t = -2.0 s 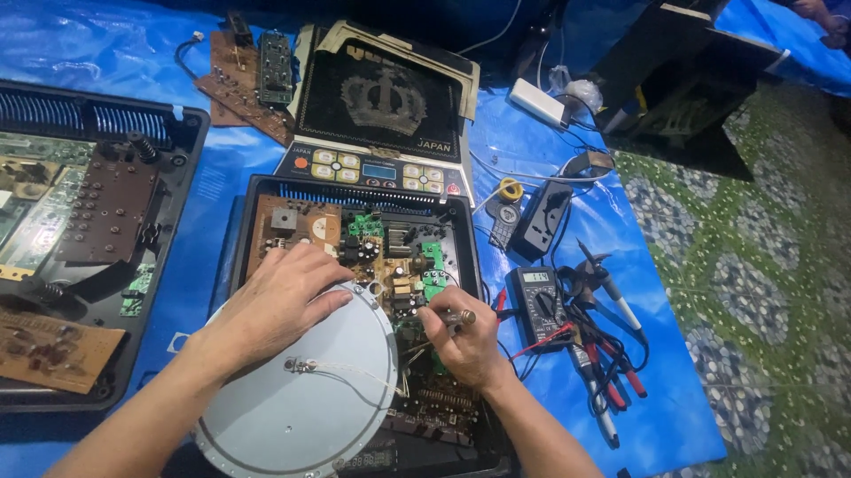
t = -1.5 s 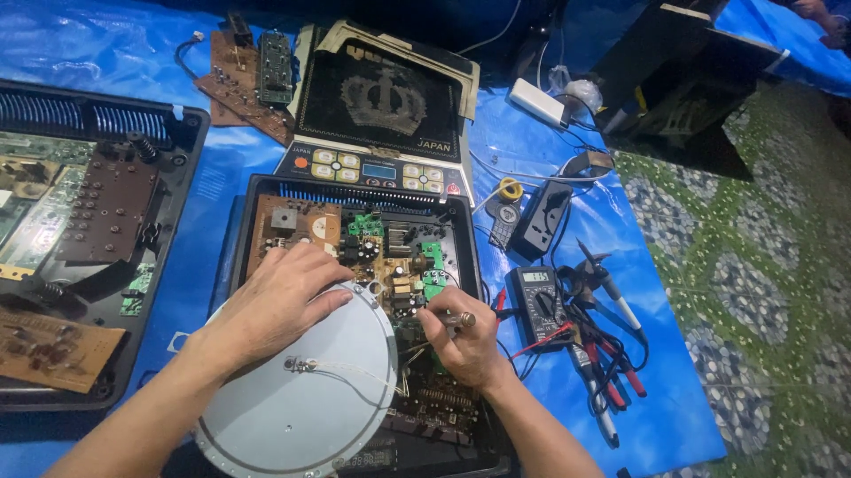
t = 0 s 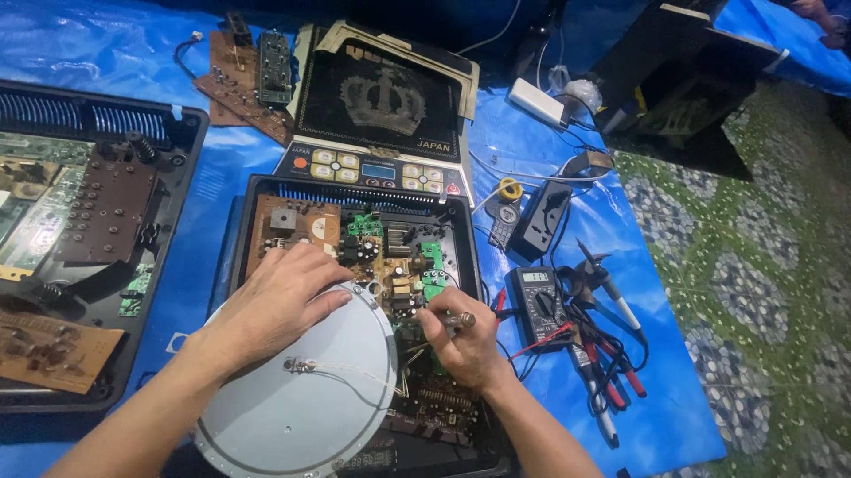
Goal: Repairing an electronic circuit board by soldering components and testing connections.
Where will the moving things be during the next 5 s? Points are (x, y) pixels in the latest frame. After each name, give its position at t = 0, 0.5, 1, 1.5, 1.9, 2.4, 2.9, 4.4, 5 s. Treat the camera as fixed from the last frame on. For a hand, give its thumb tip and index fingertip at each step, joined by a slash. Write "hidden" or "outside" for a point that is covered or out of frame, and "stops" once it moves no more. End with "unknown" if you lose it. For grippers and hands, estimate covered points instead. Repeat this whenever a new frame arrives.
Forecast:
right hand: (418, 306)/(427, 321) (418, 304)/(424, 320) (418, 308)/(427, 320) (415, 308)/(423, 323) (418, 307)/(428, 322) (424, 304)/(430, 319) (441, 301)/(442, 318) (431, 297)/(434, 309) (429, 299)/(433, 312)

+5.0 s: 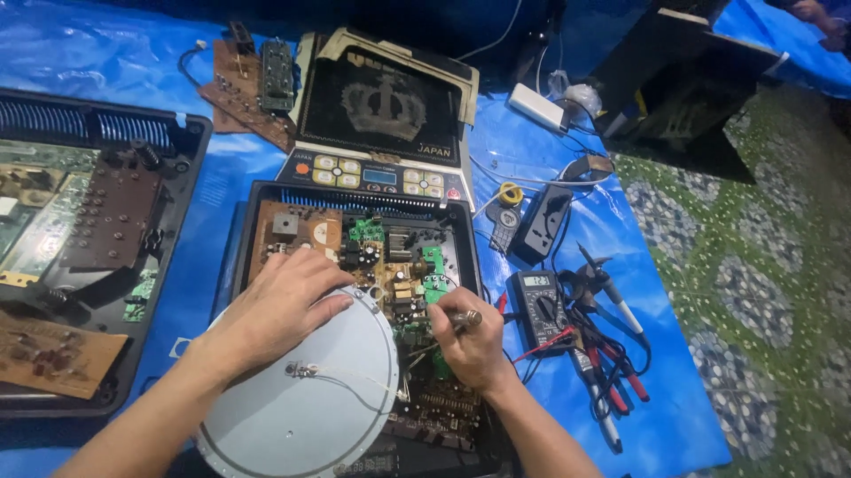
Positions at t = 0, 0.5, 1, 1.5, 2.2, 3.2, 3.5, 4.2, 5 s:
right hand: (430, 304)/(434, 316) (429, 312)/(431, 326) (430, 314)/(432, 327) (433, 324)/(438, 330) (433, 319)/(437, 325) (432, 322)/(435, 332) (428, 318)/(431, 326) (431, 317)/(435, 317) (435, 313)/(438, 310)

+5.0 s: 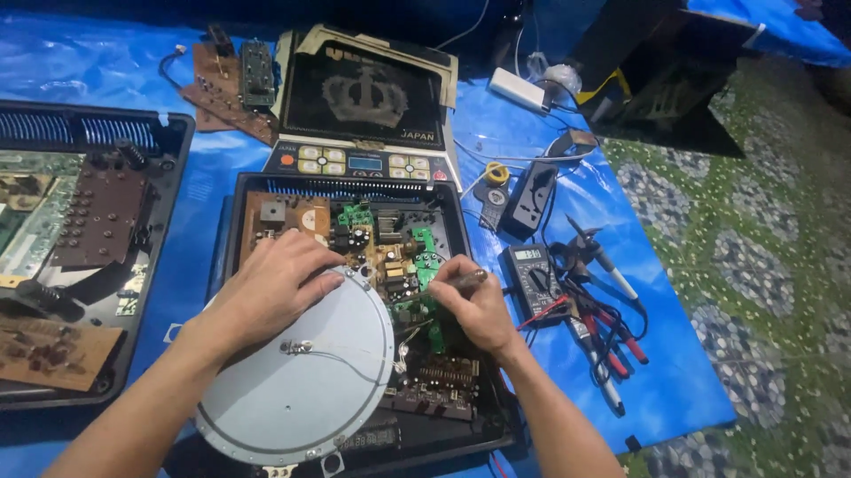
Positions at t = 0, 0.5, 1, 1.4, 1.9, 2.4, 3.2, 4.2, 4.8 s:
right hand: (427, 287)/(431, 285) (442, 273)/(442, 281) (445, 276)/(444, 282) (444, 276)/(444, 280) (449, 269)/(449, 279) (447, 271)/(447, 276) (436, 276)/(439, 277) (445, 272)/(445, 273) (432, 273)/(434, 269)

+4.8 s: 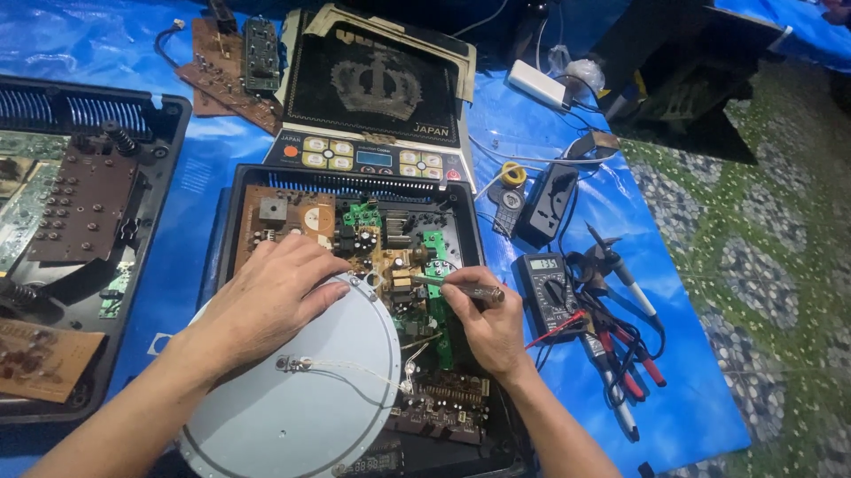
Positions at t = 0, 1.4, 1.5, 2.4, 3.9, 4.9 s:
slim metal screwdriver: (463, 287) (471, 293) (471, 293) (480, 291) (479, 301) (481, 301)
right hand: (443, 284)/(446, 279) (454, 287)/(453, 291) (455, 285)/(453, 290) (457, 286)/(457, 290) (453, 292)/(452, 296) (457, 293)/(458, 299)

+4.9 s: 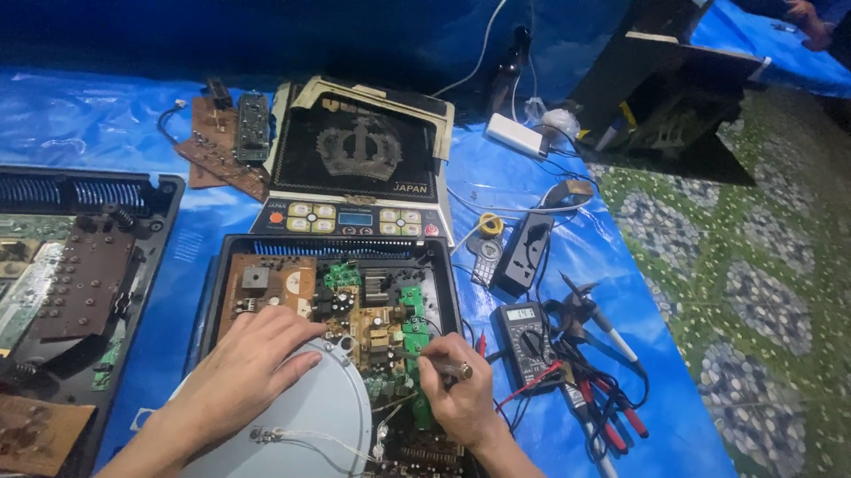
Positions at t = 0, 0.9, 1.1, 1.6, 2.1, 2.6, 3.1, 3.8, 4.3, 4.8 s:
slim metal screwdriver: (444, 364) (441, 367) (440, 365) (447, 367) (444, 363) (458, 367) (453, 365) (460, 358) (461, 371) (440, 379)
right hand: (421, 358)/(423, 362) (421, 364)/(421, 364) (421, 363)/(420, 364) (425, 361)/(426, 366) (421, 360)/(421, 364) (437, 355)/(434, 361) (433, 354)/(431, 360) (445, 347)/(442, 355) (436, 357)/(433, 366) (414, 366)/(412, 375)

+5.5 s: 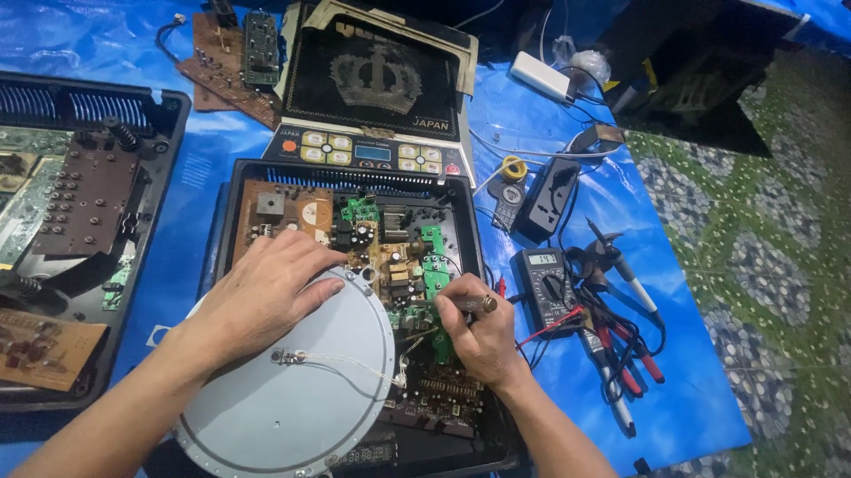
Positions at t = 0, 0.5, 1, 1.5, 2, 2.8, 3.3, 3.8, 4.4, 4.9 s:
slim metal screwdriver: (465, 303) (473, 303) (464, 313) (460, 315) (449, 323) (464, 320) (463, 320) (453, 319) (459, 320) (451, 318)
right hand: (438, 295)/(437, 302) (442, 293)/(439, 299) (432, 306)/(431, 313) (430, 305)/(428, 312) (423, 318)/(428, 322) (439, 312)/(442, 322) (438, 314)/(439, 322) (428, 318)/(429, 321) (434, 319)/(434, 324) (426, 317)/(428, 320)

